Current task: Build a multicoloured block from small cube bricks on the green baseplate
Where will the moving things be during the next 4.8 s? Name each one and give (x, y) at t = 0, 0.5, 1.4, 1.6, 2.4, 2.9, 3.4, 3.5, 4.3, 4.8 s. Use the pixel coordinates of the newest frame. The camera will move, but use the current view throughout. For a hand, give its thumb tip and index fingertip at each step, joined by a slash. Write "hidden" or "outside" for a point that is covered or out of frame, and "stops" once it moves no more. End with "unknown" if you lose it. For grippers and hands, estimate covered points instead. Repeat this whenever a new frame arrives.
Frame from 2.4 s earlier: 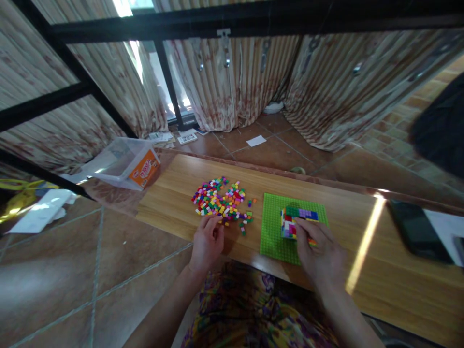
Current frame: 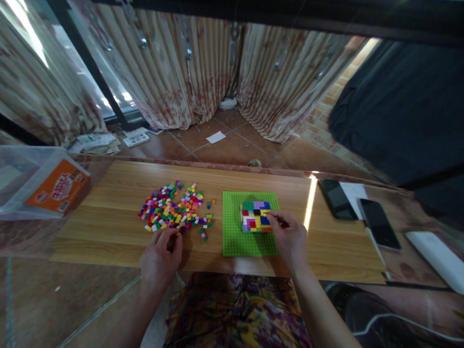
small yellow brick: (267, 214) (266, 213) (263, 208) (262, 208) (253, 227) (264, 233) (270, 237) (271, 236) (265, 209) (268, 212)
left hand: (179, 235)/(178, 233) (179, 236)/(178, 233) (179, 235)/(178, 232) (179, 236)/(178, 232) (239, 238)/(236, 240) (269, 233)/(266, 241) (276, 236)/(271, 243) (277, 234)/(272, 244) (254, 230)/(252, 196) (253, 234)/(253, 200)
right hand: (270, 215)/(270, 215) (268, 212)/(270, 214) (262, 207)/(266, 205) (261, 207)/(265, 204) (260, 235)/(254, 228) (267, 240)/(262, 229) (274, 241)/(269, 237) (275, 240)/(270, 238) (267, 210)/(264, 211) (267, 215)/(271, 212)

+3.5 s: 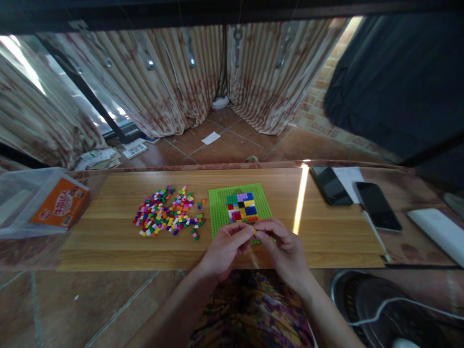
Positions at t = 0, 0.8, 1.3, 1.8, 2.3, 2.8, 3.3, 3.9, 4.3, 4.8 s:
small yellow brick: (254, 230) (252, 204) (255, 207) (256, 207) (255, 211) stops
small yellow brick: hidden hidden hidden hidden hidden hidden hidden hidden (255, 219) (259, 211)
left hand: (256, 227)/(255, 237) (244, 225)/(238, 192) (244, 230)/(240, 197) (245, 230)/(240, 197) (199, 241)/(194, 220) (172, 243)/(173, 232) (176, 242)/(181, 230) (176, 241)/(180, 231) (177, 239)/(180, 229) (178, 239)/(179, 228)
right hand: (256, 234)/(252, 232) (254, 205)/(252, 206) (254, 210)/(259, 206) (253, 208)/(259, 206) (265, 212)/(267, 210) (190, 221)/(187, 225) (198, 215)/(195, 217) (184, 221)/(182, 223) (257, 222)/(254, 219) (259, 212)/(258, 210)

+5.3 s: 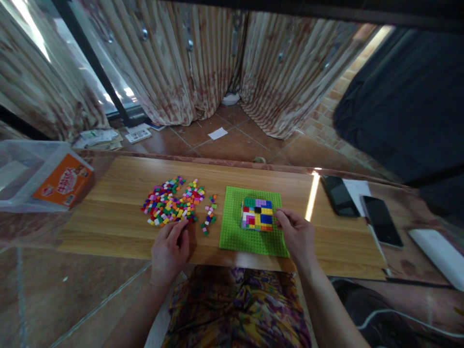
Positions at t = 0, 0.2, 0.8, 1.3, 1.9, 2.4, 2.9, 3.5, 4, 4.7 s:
small yellow brick: hidden hidden hidden hidden hidden hidden hidden (185, 216) (267, 232) (274, 215)
left hand: (187, 231)/(189, 220) (187, 231)/(188, 220) (186, 231)/(188, 221) (185, 232)/(189, 226) (170, 234)/(172, 224) (175, 229)/(181, 220) (169, 231)/(177, 223) (172, 228)/(174, 219) (213, 235)/(218, 226) (258, 216)/(260, 199)
right hand: (277, 212)/(274, 211) (272, 209)/(271, 208) (269, 209)/(269, 208) (262, 225)/(259, 223) (203, 227)/(199, 231) (187, 216)/(186, 219) (181, 215)/(183, 217) (186, 221)/(185, 220) (269, 234)/(267, 231) (278, 217)/(276, 204)

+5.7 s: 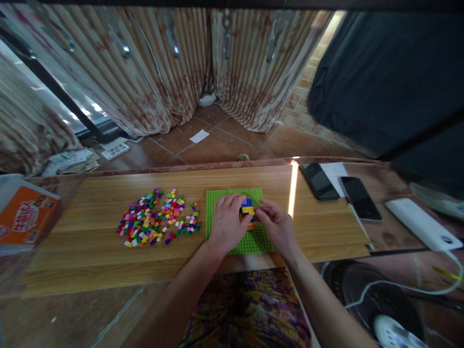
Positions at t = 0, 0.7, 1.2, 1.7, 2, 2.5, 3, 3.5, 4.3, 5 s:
small yellow brick: hidden hidden hidden hidden hidden hidden hidden (190, 232) (239, 236) (252, 224)
left hand: (249, 215)/(247, 199) (248, 213)/(247, 200) (185, 234)/(187, 224) (163, 220)/(168, 217) (163, 221)/(169, 221) (164, 228)/(168, 228) (163, 229)/(168, 225) (188, 238)/(190, 237) (185, 239)/(187, 239) (196, 225)/(199, 221)
right hand: (257, 210)/(258, 202) (249, 210)/(252, 204) (265, 214)/(264, 211) (264, 218)/(265, 215) (264, 218)/(265, 216) (264, 217)/(265, 215) (264, 218)/(265, 215) (216, 245)/(213, 230) (242, 239)/(239, 239) (252, 229)/(250, 223)

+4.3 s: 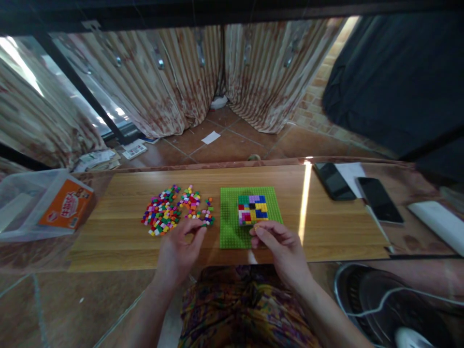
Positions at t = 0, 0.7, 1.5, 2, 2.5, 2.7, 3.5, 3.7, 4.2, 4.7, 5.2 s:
small yellow brick: (254, 227) (266, 218) hidden hidden hidden hidden hidden hidden hidden hidden hidden
left hand: (204, 229)/(205, 229) (213, 216)/(215, 214) (255, 213)/(256, 217) (260, 210)/(258, 213) (259, 209)/(256, 209) (259, 209)/(256, 209) (224, 213)/(224, 213) (198, 217)/(197, 218) (197, 214)/(200, 215) (219, 243)/(222, 247) (199, 240)/(199, 239)
right hand: (258, 230)/(254, 230) (266, 222)/(264, 217) (279, 221)/(275, 213) (278, 213)/(272, 211) (264, 205)/(265, 201) (261, 206)/(264, 200) (269, 205)/(272, 200) (273, 209)/(274, 205) (274, 213)/(274, 210) (217, 240)/(215, 242) (211, 228)/(205, 227)

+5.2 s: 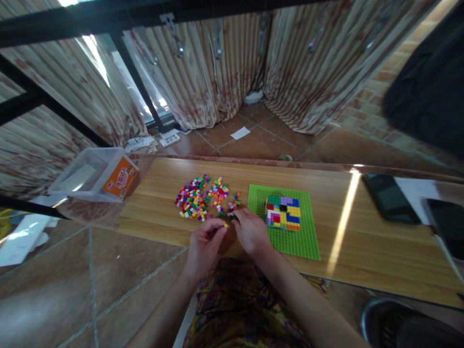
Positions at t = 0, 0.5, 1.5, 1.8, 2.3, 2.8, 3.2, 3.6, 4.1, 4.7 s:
pile of small coloured bricks: (204, 198) (204, 198) (204, 198) (204, 198) (204, 198) (204, 198) (204, 198) (204, 198) (207, 202) (210, 206)
left hand: (226, 229)/(226, 228) (273, 219)/(276, 220) (286, 211)/(288, 214) (286, 211)/(288, 213) (279, 212)/(281, 212) (214, 224)/(217, 222) (209, 225)/(213, 222) (191, 212)/(188, 205) (192, 180)/(195, 174) (208, 182)/(214, 181)
right hand: (236, 220)/(230, 218) (294, 236)/(287, 234) (295, 206)/(296, 205) (291, 206)/(296, 202) (296, 208)/(301, 201) (254, 229)/(248, 228) (234, 207)/(228, 208) (225, 188)/(224, 190) (219, 193)/(215, 195) (224, 189)/(215, 188)

